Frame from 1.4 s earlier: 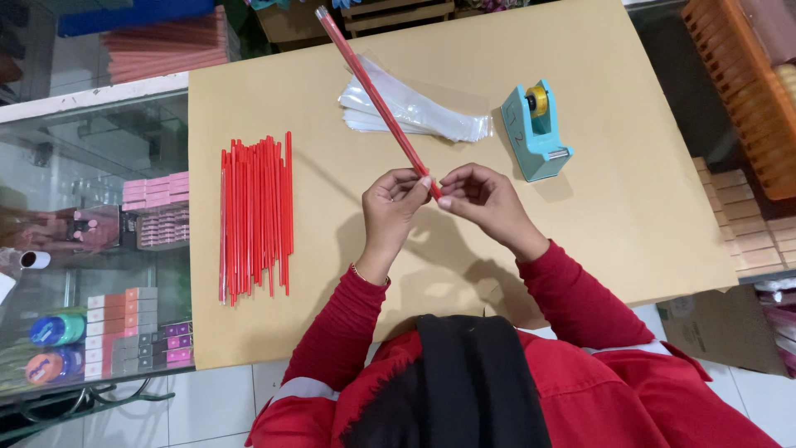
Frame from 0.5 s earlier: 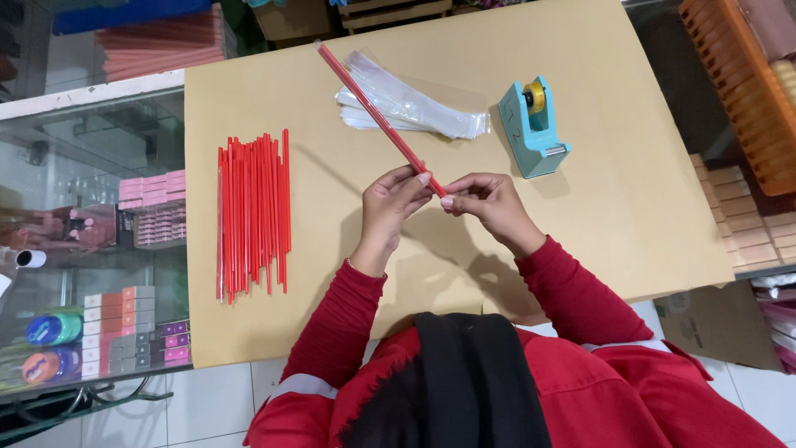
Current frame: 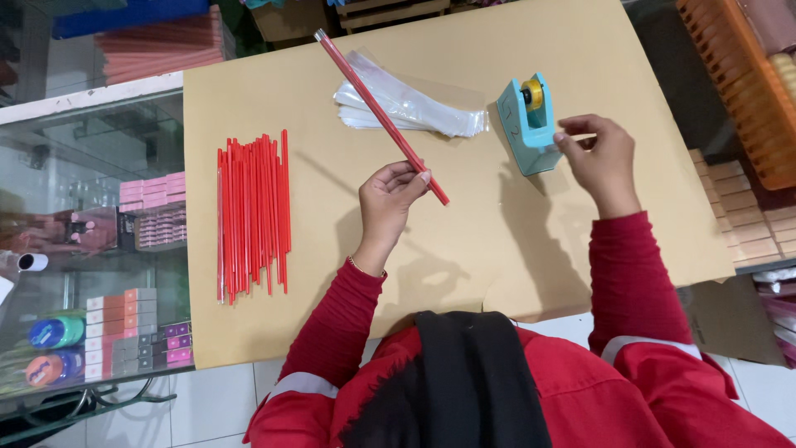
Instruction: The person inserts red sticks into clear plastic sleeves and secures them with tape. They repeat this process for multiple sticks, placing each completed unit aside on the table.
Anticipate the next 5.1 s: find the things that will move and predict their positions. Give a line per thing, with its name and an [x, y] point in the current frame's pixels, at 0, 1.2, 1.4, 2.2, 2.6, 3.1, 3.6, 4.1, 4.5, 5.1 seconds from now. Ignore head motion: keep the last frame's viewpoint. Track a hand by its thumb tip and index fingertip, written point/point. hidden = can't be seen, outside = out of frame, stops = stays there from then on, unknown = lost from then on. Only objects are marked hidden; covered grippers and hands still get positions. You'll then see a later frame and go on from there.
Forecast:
small piece of clear tape: hidden [552, 168] [508, 189] [444, 194] [442, 193] [440, 194] hidden hidden hidden hidden
right hand: [560, 138]/[563, 122] [554, 160]/[551, 165] [515, 184]/[511, 187] [446, 199]/[446, 197] [447, 199]/[446, 196] [448, 199]/[449, 189] [442, 211]/[450, 161] [432, 208]/[445, 159] [440, 193]/[440, 180] [446, 196]/[436, 185]

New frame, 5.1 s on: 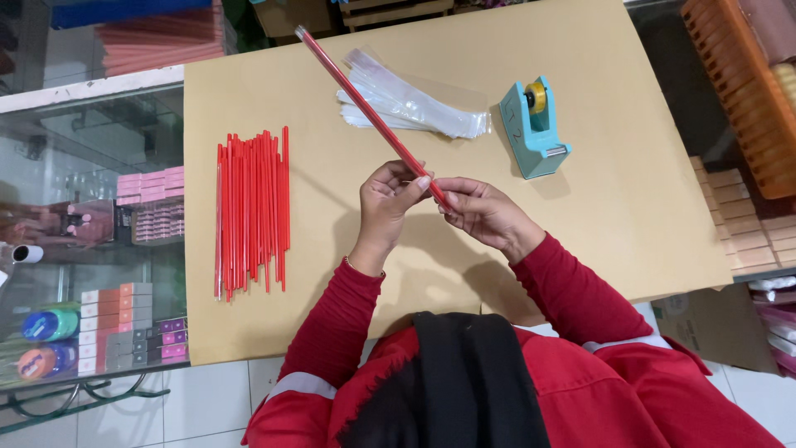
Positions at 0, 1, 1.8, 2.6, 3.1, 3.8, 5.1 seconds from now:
red sticks in a clear sleeve: [374, 118] [384, 113] [418, 136] [436, 166] [415, 207] [416, 212] [393, 196]
left hand: [427, 177]/[420, 162] [430, 176]/[421, 157] [429, 178]/[427, 161] [432, 213]/[429, 187] [415, 169]/[410, 154] [420, 173]/[414, 159] [400, 171]/[389, 148]
right hand: [447, 197]/[437, 185] [441, 208]/[440, 196] [446, 202]/[454, 158] [440, 153]/[441, 148] [418, 182]/[419, 174] [424, 185]/[425, 169] [404, 159]/[407, 151]

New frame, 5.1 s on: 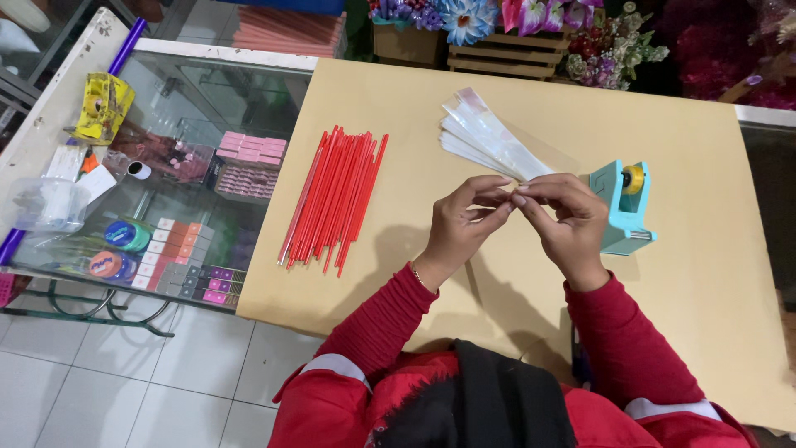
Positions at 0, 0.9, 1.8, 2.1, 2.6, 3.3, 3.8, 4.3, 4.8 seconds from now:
red sticks in a clear sleeve: [494, 224] [488, 226] [477, 225] [478, 227] [481, 230] [477, 229] [484, 226] stops
left hand: [509, 204]/[508, 181] [507, 192]/[505, 182] [489, 190]/[492, 179] [492, 191]/[493, 179] [494, 194]/[498, 188] [487, 188]/[492, 189] [497, 188]/[498, 185] [507, 180]/[506, 175] [507, 189]/[507, 179]
right hand: [515, 195]/[522, 189] [511, 194]/[519, 180] [494, 193]/[498, 182] [501, 190]/[504, 184] [509, 192]/[510, 186] [503, 184]/[503, 192] [511, 185]/[510, 185] [518, 176]/[511, 183] [527, 174]/[516, 179]

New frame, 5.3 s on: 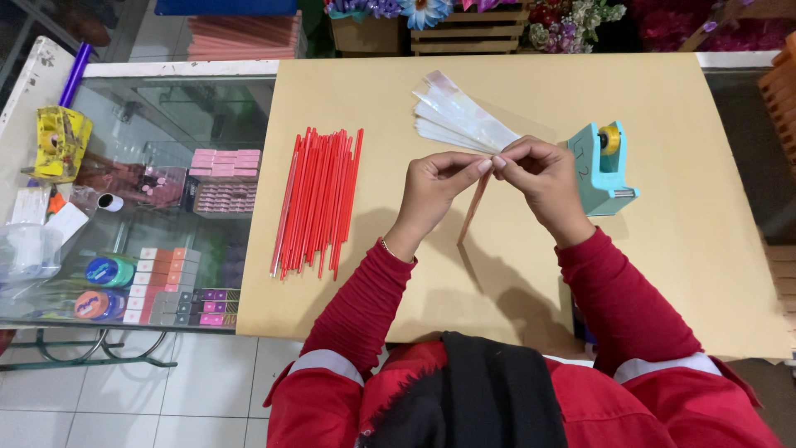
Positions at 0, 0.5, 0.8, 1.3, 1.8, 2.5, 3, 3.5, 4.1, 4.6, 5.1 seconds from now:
small piece of clear tape: hidden hidden hidden hidden [625, 201] [617, 206] [526, 180] [501, 160] [500, 162] [504, 166] hidden
right hand: [494, 161]/[497, 160] [548, 146]/[547, 138] [631, 176]/[630, 183] [626, 184]/[623, 189] [636, 199]/[628, 207] [624, 202]/[616, 207] [532, 182]/[529, 180] [505, 159]/[505, 136] [507, 163]/[512, 154] [510, 165]/[517, 153] [510, 175]/[520, 153]

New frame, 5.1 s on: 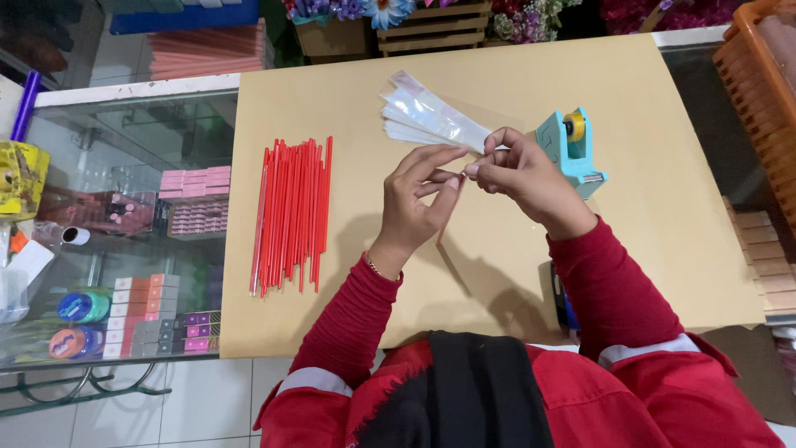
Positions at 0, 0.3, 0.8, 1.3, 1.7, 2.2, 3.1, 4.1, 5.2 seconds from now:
red sticks in a clear sleeve: [450, 207] [451, 205] [448, 207] [443, 209] [439, 208] [451, 206] [453, 213] [467, 220] [536, 136]
left hand: [453, 177]/[462, 152] [457, 171]/[464, 167] [450, 169]/[460, 166] [447, 175]/[452, 167] [436, 171]/[446, 164] [457, 197]/[461, 189] [459, 194]/[463, 188] [469, 235]/[471, 225] [410, 239]/[409, 218]
right hand: [477, 173]/[484, 151] [471, 174]/[482, 154] [460, 179]/[474, 159] [452, 172]/[460, 158] [436, 181]/[435, 148] [453, 171]/[451, 161] [468, 147]/[441, 156] [488, 137]/[475, 140] [548, 174]/[544, 161]

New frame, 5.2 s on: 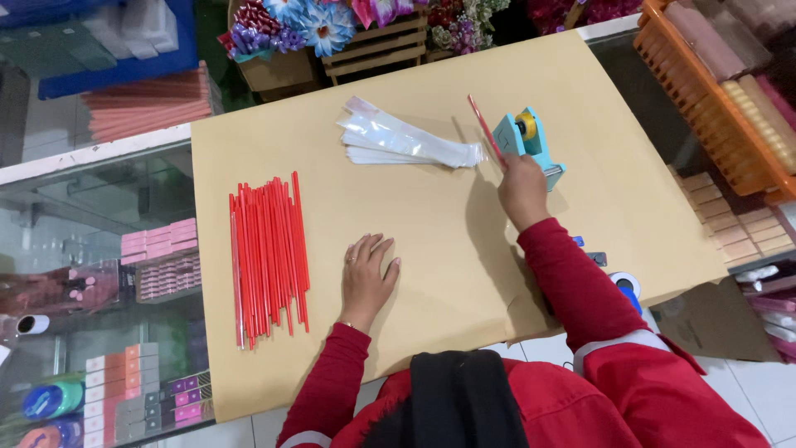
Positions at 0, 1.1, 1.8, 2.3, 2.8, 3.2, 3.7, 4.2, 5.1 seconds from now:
red sticks in a clear sleeve: [493, 141] [530, 145] stops
stack of clear plastic sleeves: [405, 139] [405, 139] [405, 139] [386, 142] [386, 143] [384, 140] [383, 139] [386, 141] [384, 147]
single clear plastic sleeve: hidden hidden hidden hidden hidden [390, 130] [396, 134] [406, 138] [406, 258]
left hand: [397, 262]/[391, 242] [299, 255]/[283, 247] [343, 242]/[337, 230] [372, 253]/[370, 239] [371, 251]/[369, 238] [371, 251]/[370, 238] [371, 252]/[370, 238] [370, 252]/[369, 238] [392, 241]/[384, 225]
right hand: [511, 172]/[504, 162] [430, 190]/[427, 183] [428, 171]/[432, 169] [434, 154]/[438, 147] [440, 156]/[440, 153] [430, 156]/[433, 155] [435, 154]/[436, 152] [444, 155]/[449, 155] [384, 221]/[382, 223]

